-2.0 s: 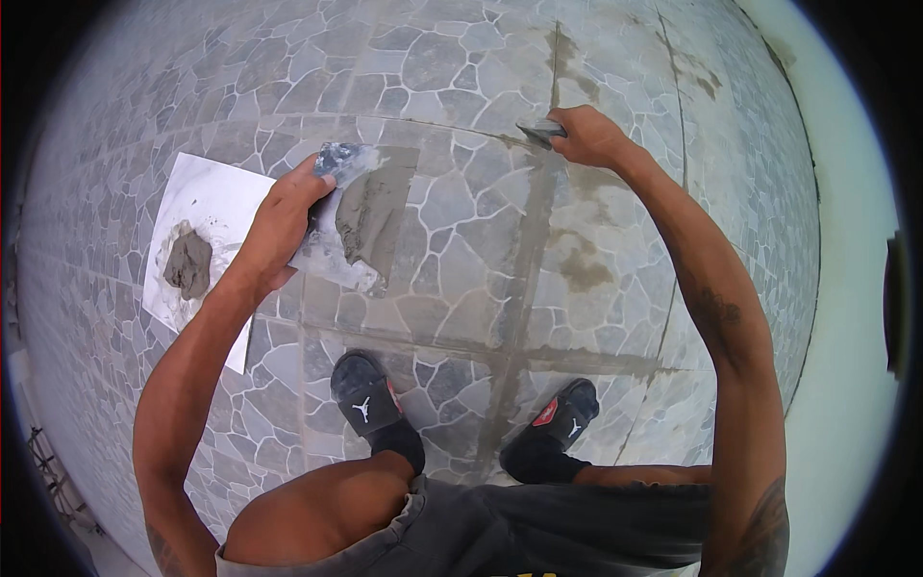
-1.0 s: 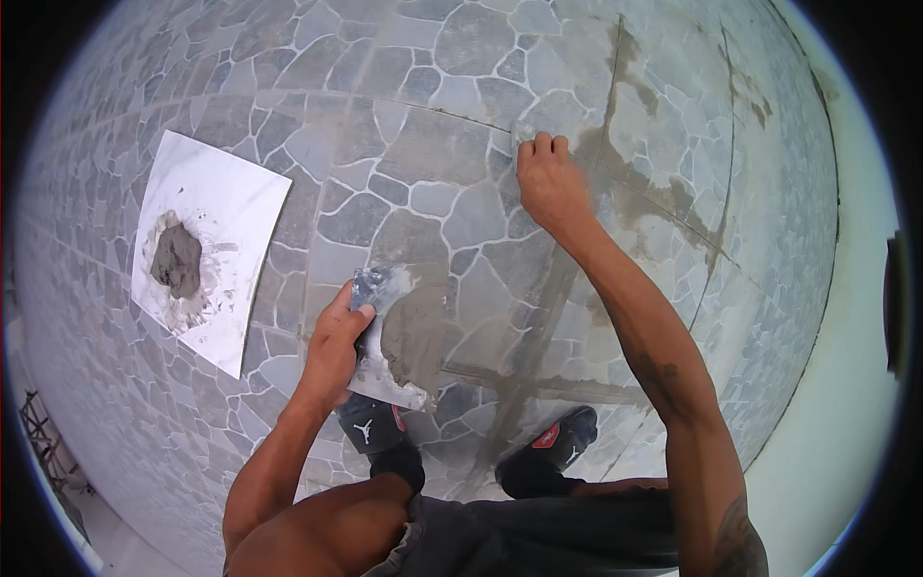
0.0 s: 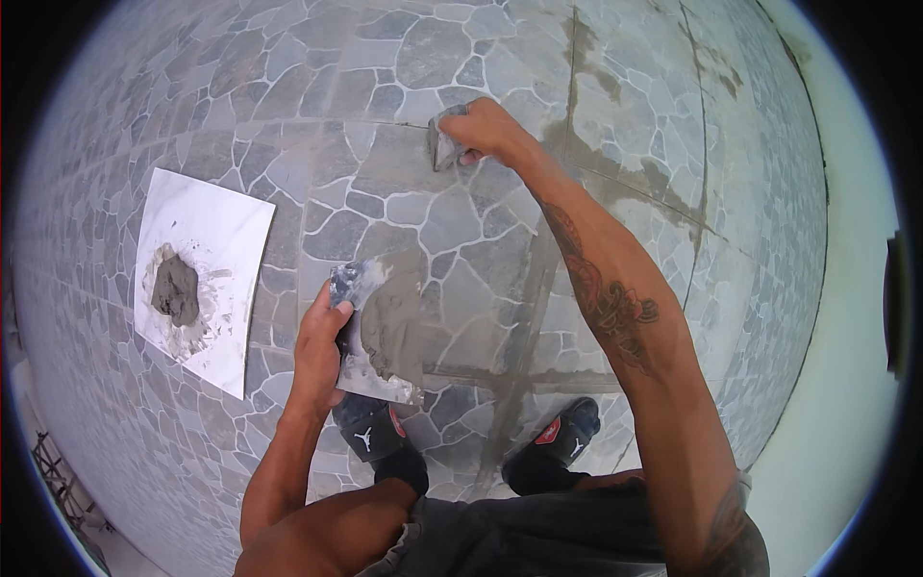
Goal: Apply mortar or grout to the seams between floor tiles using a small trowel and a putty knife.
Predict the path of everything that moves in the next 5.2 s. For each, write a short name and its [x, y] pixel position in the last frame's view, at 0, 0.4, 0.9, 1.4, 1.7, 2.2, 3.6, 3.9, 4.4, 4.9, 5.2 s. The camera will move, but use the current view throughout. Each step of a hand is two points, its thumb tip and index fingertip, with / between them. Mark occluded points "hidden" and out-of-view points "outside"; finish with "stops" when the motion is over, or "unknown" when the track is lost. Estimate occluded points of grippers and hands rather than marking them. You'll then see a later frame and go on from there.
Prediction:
wide metal putty blade with mortar: [381, 329] [375, 339] [369, 338] [372, 332] [359, 331] [361, 328] [309, 282] [318, 266] [293, 272] [299, 295] [302, 301]
small dark grout scraper: [446, 137] [454, 137] [454, 116] [448, 111] [461, 118] [427, 128] [399, 183] [361, 247] [399, 183] [353, 146] [329, 141]
left hand: [344, 305]/[355, 274] [339, 321]/[353, 292] [336, 321]/[350, 292] [341, 315]/[356, 285] [325, 313]/[339, 284] [327, 313]/[342, 283] [276, 271]/[288, 250] [285, 252]/[302, 228] [262, 264]/[277, 247] [266, 287]/[277, 263] [266, 289]/[277, 265]
right hand: [445, 125]/[459, 135] [474, 152]/[473, 140] [456, 123]/[470, 122] [449, 118]/[462, 105] [477, 121]/[482, 113] [444, 139]/[446, 123] [424, 191]/[416, 175] [434, 244]/[350, 232] [446, 185]/[407, 166] [369, 160]/[371, 142] [346, 151]/[347, 143]

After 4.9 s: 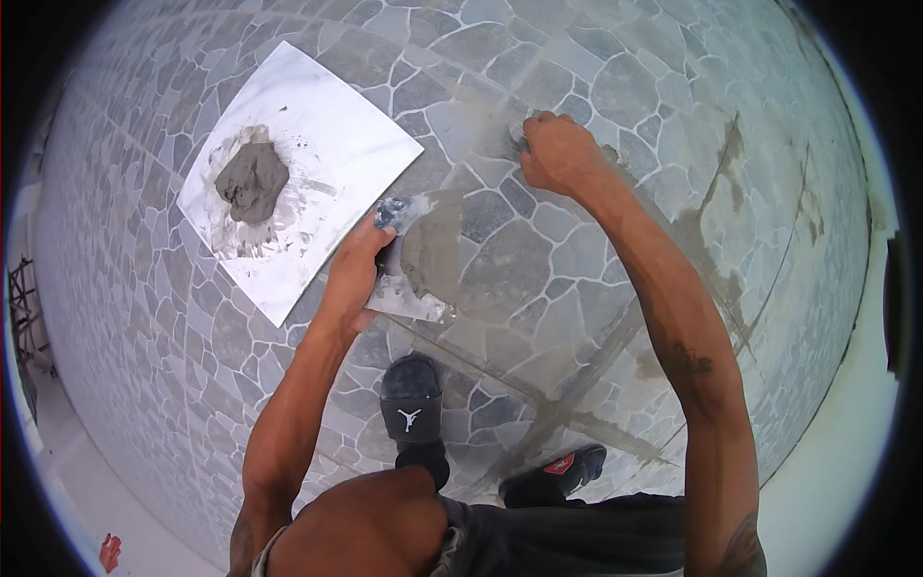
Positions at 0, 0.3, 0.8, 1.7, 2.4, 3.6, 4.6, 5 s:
wide metal putty blade with mortar: [418, 255] [415, 261] [386, 267] [418, 271] [468, 317] [588, 317] [602, 333] [602, 330]
small dark grout scraper: [521, 134] [498, 116] [490, 88] [591, 153] [699, 280] [679, 384] [692, 383] [698, 373]
left hand: [389, 231]/[403, 210] [385, 233]/[398, 211] [360, 248]/[379, 225] [396, 242]/[408, 220] [456, 288]/[468, 255] [567, 297]/[579, 291] [592, 310]/[604, 281] [590, 312]/[602, 296]
right hand: [531, 156]/[538, 140] [510, 134]/[514, 127] [505, 110]/[506, 103] [621, 160]/[608, 151] [718, 297]/[705, 282] [672, 415]/[692, 374] [703, 412]/[700, 377] [713, 413]/[703, 359]

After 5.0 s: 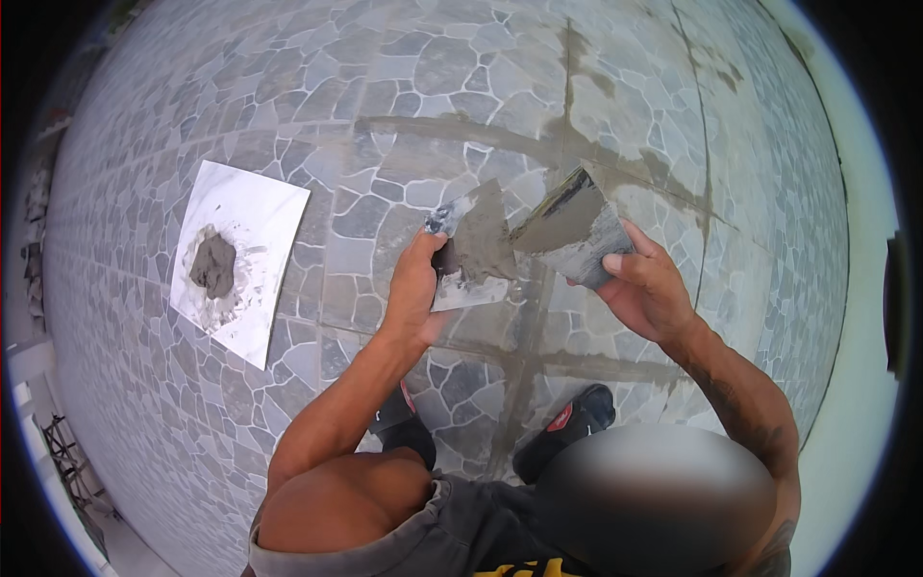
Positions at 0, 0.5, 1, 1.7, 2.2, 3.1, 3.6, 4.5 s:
wide metal putty blade with mortar: [472, 248] [450, 226] [459, 224] [437, 218] [450, 221] [461, 241] [463, 246] [451, 178]
small dark grout scraper: [574, 229] [581, 222] [556, 224] [576, 224] [521, 238] [583, 248] [571, 258] [541, 275]
left hand: [441, 235]/[458, 222] [417, 217]/[434, 208] [425, 220]/[443, 213] [404, 211]/[417, 195] [416, 215]/[428, 194] [424, 220]/[436, 198] [434, 227]/[436, 200] [411, 222]/[413, 190]
right hand: [615, 257]/[583, 218] [604, 254]/[586, 224] [574, 281]/[565, 209] [591, 265]/[574, 234] [540, 295]/[535, 217] [618, 263]/[584, 238] [613, 279]/[575, 253] [576, 297]/[537, 272]

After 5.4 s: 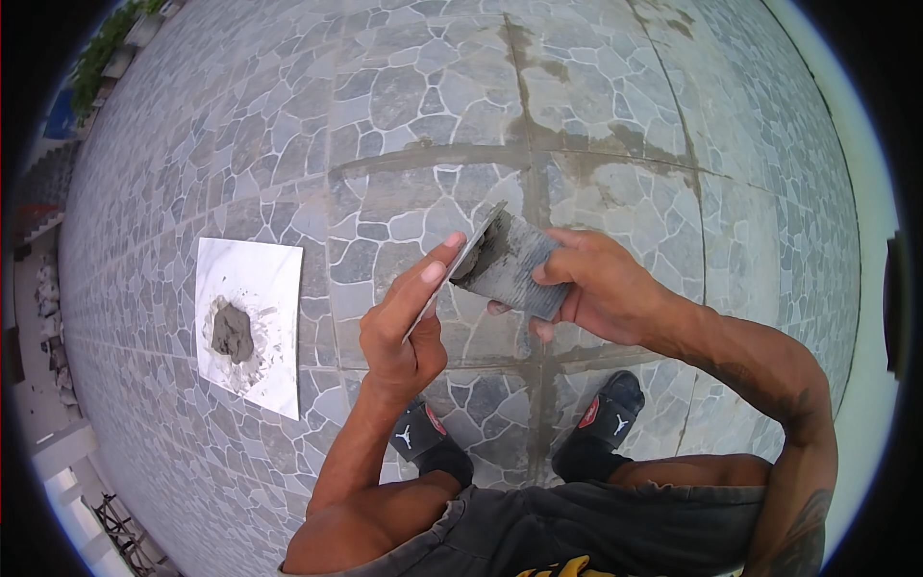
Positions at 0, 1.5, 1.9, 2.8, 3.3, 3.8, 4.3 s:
wide metal putty blade with mortar: [459, 265] [459, 251] [454, 242] [452, 268] [437, 271] [437, 263] [433, 265]
small dark grout scraper: [512, 265] [530, 246] [533, 232] [519, 252] [496, 257] [557, 241] [562, 245]
left hand: [425, 293]/[433, 264] [423, 299]/[443, 251] [418, 291]/[435, 246] [410, 266]/[427, 242] [403, 271]/[404, 235] [393, 265]/[393, 226] [395, 266]/[398, 232]
right hand: [542, 268]/[506, 262] [569, 247]/[512, 236] [589, 235]/[518, 223] [555, 283]/[519, 218] [544, 287]/[512, 246] [588, 270]/[563, 235] [611, 275]/[572, 241]

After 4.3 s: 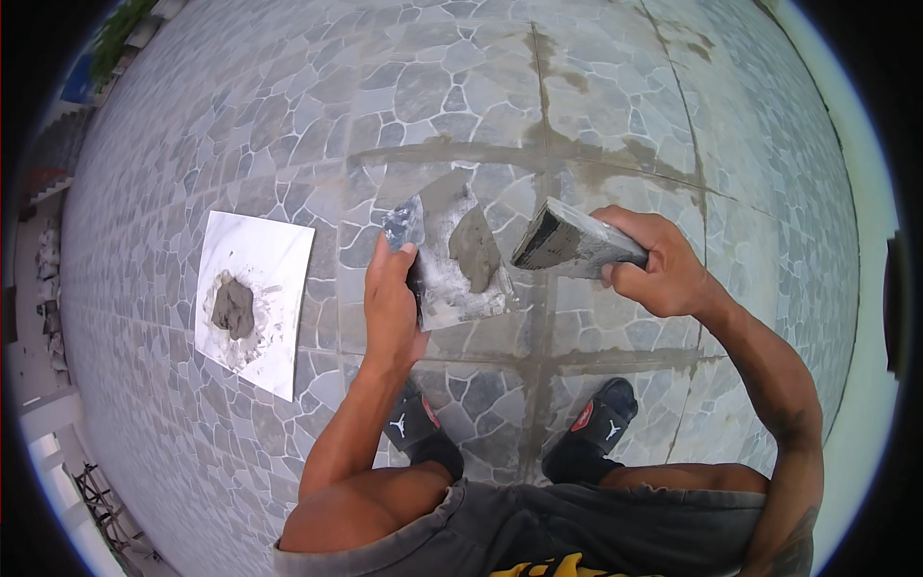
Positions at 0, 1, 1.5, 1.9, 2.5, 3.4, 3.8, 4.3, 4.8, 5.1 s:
wide metal putty blade with mortar: [448, 251] [434, 245] [439, 244] [432, 244] [463, 241] [542, 303] [527, 300] [536, 290] [529, 286] [542, 281]
small dark grout scraper: [575, 241] [568, 239] [523, 268] [572, 253] [711, 274] [711, 363] [708, 348] [633, 343] [632, 337] [534, 368]
left hand: [412, 247]/[417, 217] [401, 241]/[407, 213] [404, 245]/[411, 216] [385, 244]/[389, 215] [451, 195]/[429, 173] [537, 273]/[545, 259] [522, 269]/[530, 257] [539, 258]/[549, 251] [525, 251]/[532, 242] [539, 249]/[549, 242]
right hand: [620, 273]/[585, 238] [603, 289]/[580, 259] [551, 321]/[538, 250] [600, 284]/[582, 248] [742, 274]/[702, 265] [705, 375]/[713, 371] [707, 357]/[713, 358] [632, 354]/[642, 356] [629, 349]/[640, 349] [553, 373]/[563, 370]

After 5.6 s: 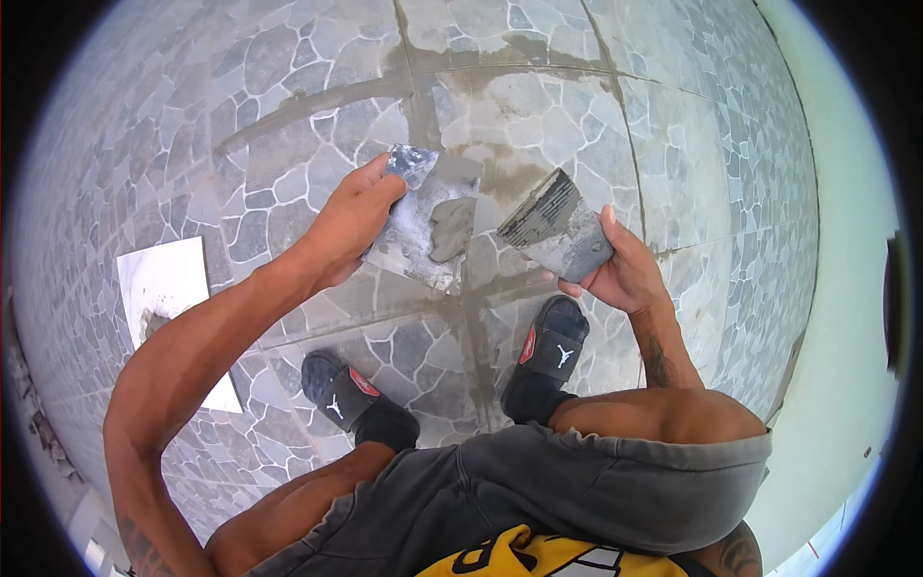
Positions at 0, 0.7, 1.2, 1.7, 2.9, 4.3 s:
wide metal putty blade with mortar: [424, 216] [440, 215] [447, 192] [441, 261] [435, 276] [435, 276]
small dark grout scraper: [555, 228] [524, 234] [574, 247] [641, 242] [648, 230] [655, 197]
left hand: [405, 186]/[425, 166] [429, 180]/[454, 171] [427, 162]/[447, 147] [418, 232]/[437, 217] [423, 248]/[440, 232] [420, 245]/[437, 228]
right hand: [610, 209]/[550, 220] [556, 285]/[529, 226] [598, 276]/[575, 235] [674, 228]/[629, 229] [670, 243]/[654, 220] [672, 214]/[660, 190]

